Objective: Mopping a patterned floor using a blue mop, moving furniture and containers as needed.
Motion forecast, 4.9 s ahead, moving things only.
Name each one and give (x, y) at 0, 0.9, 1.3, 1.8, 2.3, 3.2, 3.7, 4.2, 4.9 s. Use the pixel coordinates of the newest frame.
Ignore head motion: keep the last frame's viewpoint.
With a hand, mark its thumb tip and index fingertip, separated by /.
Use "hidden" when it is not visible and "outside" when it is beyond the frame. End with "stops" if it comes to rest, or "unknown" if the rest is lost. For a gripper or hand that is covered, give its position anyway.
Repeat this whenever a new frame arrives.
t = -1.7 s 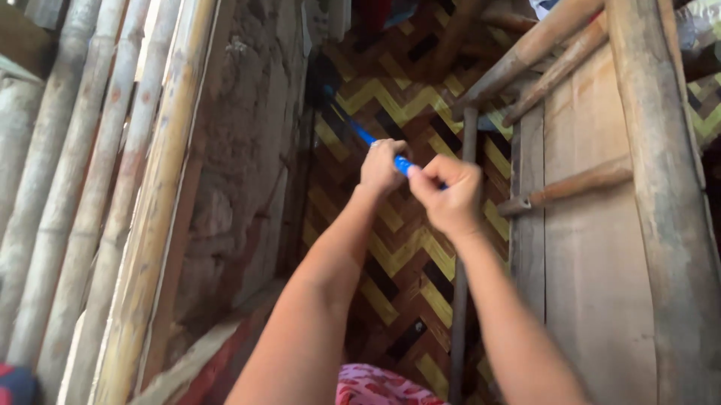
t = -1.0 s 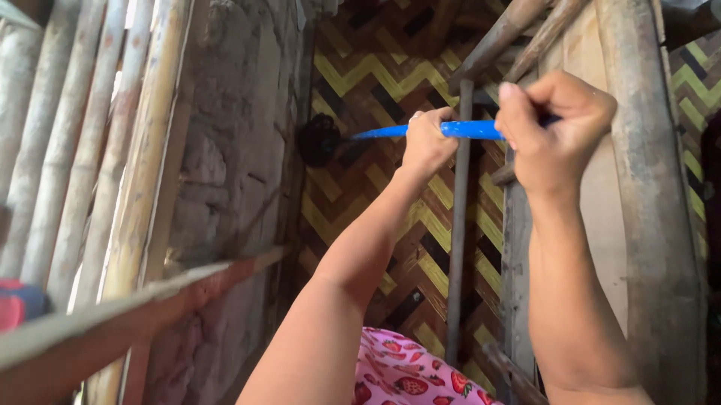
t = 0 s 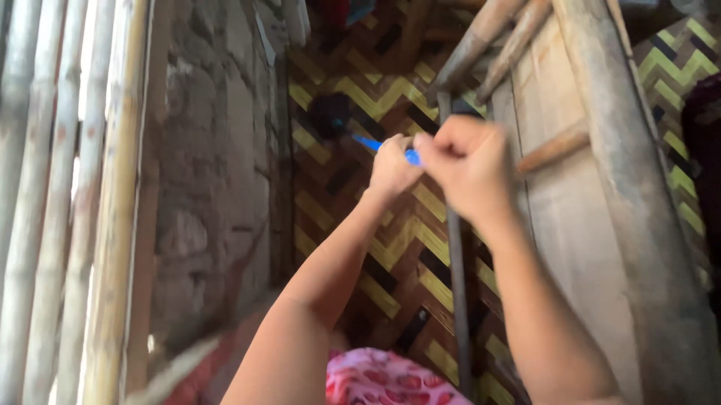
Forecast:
blue-handled mop with dark head: (373, 144) (388, 69) (413, 91) (463, 118) (450, 53) (447, 76) (406, 51) (427, 90) (451, 55)
left hand: (430, 151)/(419, 154) (413, 117)/(408, 112) (460, 118)/(454, 118) (517, 132)/(510, 137) (471, 109)/(463, 105) (490, 107)/(480, 112) (431, 101)/(426, 97) (486, 97)/(480, 106) (476, 104)/(472, 103)
right hand: (418, 142)/(435, 164) (415, 95)/(427, 115) (481, 64)/(488, 84) (646, 33)/(642, 83) (500, 61)/(501, 83) (572, 22)/(567, 67) (441, 71)/(450, 91) outside (505, 71)/(508, 91)

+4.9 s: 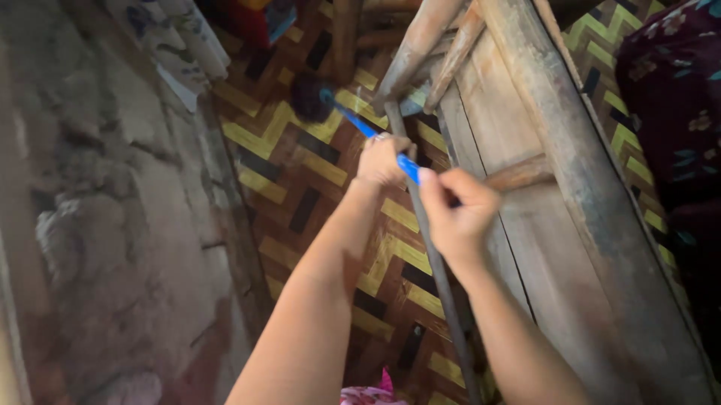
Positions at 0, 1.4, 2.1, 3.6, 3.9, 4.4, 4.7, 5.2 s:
blue-handled mop with dark head: (367, 132) (401, 172) (385, 135) (379, 107) (394, 156) (468, 353) outside (472, 283)
left hand: (414, 157)/(409, 154) (432, 208)/(426, 202) (404, 177)/(397, 174) (400, 148)/(393, 141) (440, 181)/(428, 177) (528, 315)/(513, 312) (528, 367)/(513, 358) (484, 306)/(482, 297)
right hand: (427, 173)/(437, 193) (455, 262)/(461, 276) (394, 211)/(406, 224) (376, 164)/(388, 180) (441, 208)/(450, 224) outside outside outside

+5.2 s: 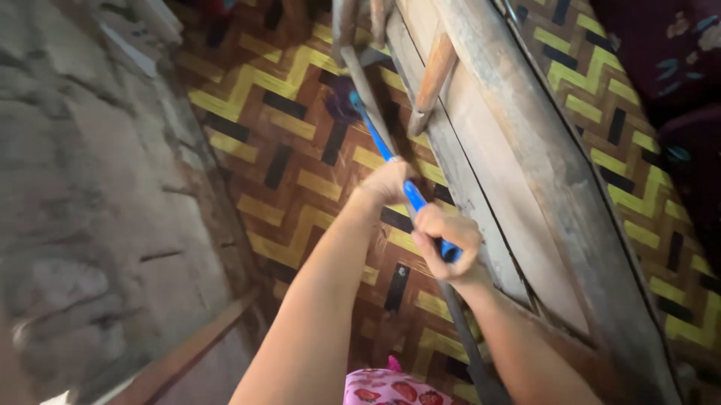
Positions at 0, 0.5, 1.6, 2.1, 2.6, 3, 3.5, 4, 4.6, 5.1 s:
blue-handled mop with dark head: (384, 151) (380, 134) (324, 134) (322, 165) (312, 186) (300, 153) (327, 178) (319, 161) (325, 129) (289, 48)
left hand: (419, 196)/(417, 189) (434, 148)/(430, 148) (378, 163)/(373, 161) (390, 133)/(387, 138) (374, 187)/(365, 188) (359, 167)/(352, 165) (400, 147)/(400, 152) (382, 178)/(372, 176) (393, 141)/(383, 142) (341, 84)/(337, 81)
right hand: (417, 228)/(425, 239) (467, 136)/(470, 149) (399, 179)/(394, 185) (414, 95)/(419, 114) (381, 248)/(372, 252) (363, 198)/(358, 200) (454, 121)/(421, 123) (394, 214)/(387, 219) (392, 150)/(381, 150) (341, 70)/(337, 74)

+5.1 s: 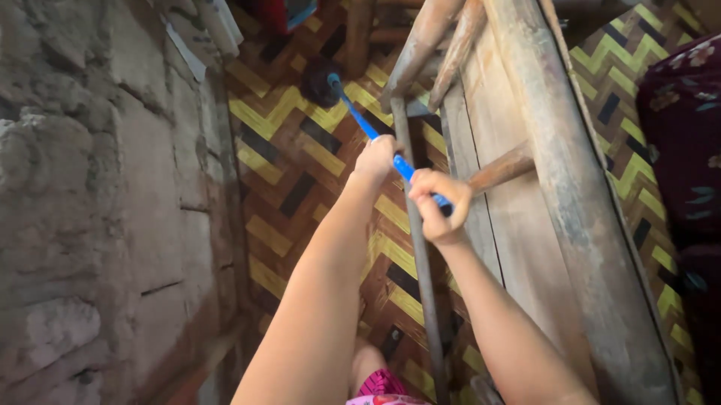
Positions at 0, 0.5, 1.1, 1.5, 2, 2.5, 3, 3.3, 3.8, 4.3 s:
blue-handled mop with dark head: (371, 133) (381, 131) (370, 102) (373, 111) (382, 131) (359, 89) (397, 129) (392, 117) (415, 151) (430, 113)
left hand: (403, 165)/(401, 160) (444, 162)/(434, 166) (422, 142)/(413, 140) (416, 156)/(406, 152) (436, 161)/(429, 162) (402, 137)/(396, 132) (466, 154)/(450, 158) (431, 164)/(425, 158) (470, 179)/(461, 184) (510, 136)/(494, 141)
right hand: (424, 197)/(419, 199) (484, 176)/(470, 173) (451, 141)/(442, 137) (433, 162)/(428, 161) (487, 162)/(472, 152) (416, 145)/(412, 147) (532, 133)/(526, 122) (446, 177)/(441, 176) (526, 156)/(522, 166) (565, 138)/(556, 134)

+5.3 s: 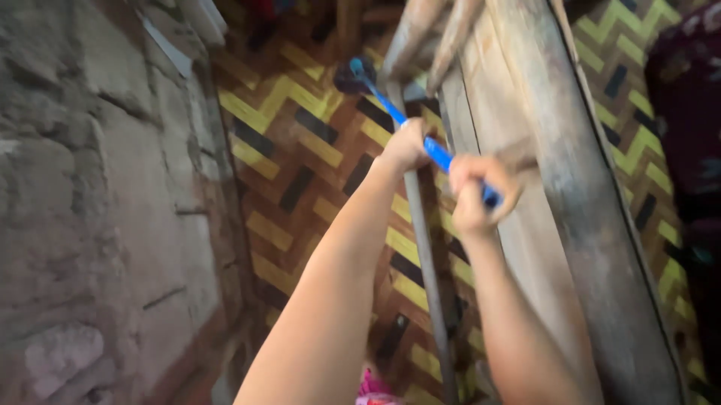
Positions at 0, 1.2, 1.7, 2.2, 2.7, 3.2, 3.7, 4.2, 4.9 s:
blue-handled mop with dark head: (399, 118) (390, 113) (294, 111) (354, 93) (404, 125) (374, 90) (379, 146) (357, 105) (282, 163)
left hand: (439, 157)/(434, 146) (431, 143)/(428, 140) (334, 143)/(331, 141) (382, 131)/(380, 131) (452, 159)/(444, 158) (401, 139)/(397, 135) (408, 191)/(402, 186) (382, 141)/(389, 133) (337, 189)/(330, 188)
right hand: (462, 183)/(457, 184) (479, 160)/(476, 156) (353, 172)/(347, 173) (389, 164)/(383, 166) (515, 176)/(507, 172) (433, 163)/(427, 162) (448, 222)/(441, 218) (416, 167)/(409, 168) (348, 225)/(340, 226)

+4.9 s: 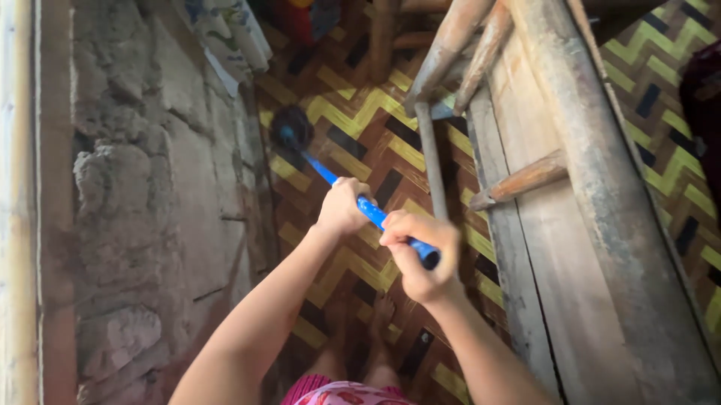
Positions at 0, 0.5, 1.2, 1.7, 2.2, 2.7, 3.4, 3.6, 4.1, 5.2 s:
blue-handled mop with dark head: (329, 177) (315, 130) (358, 213) (335, 144) (317, 124) (352, 195) (311, 96) (323, 108) (374, 229) (390, 141)
left hand: (374, 205)/(367, 203) (357, 162)/(353, 158) (424, 194)/(415, 201) (389, 164)/(384, 162) (358, 150)/(360, 145) (419, 173)/(416, 179) (353, 126)/(351, 122) (368, 134)/(366, 131) (443, 192)/(436, 199) (452, 155)/(442, 157)
right hand: (399, 238)/(391, 238) (380, 186)/(374, 188) (525, 200)/(515, 194) (434, 205)/(428, 199) (399, 168)/(392, 169) (536, 160)/(513, 156) (373, 153)/(366, 153) (401, 151)/(393, 146) (575, 182)/(552, 178) (518, 170)/(511, 166)

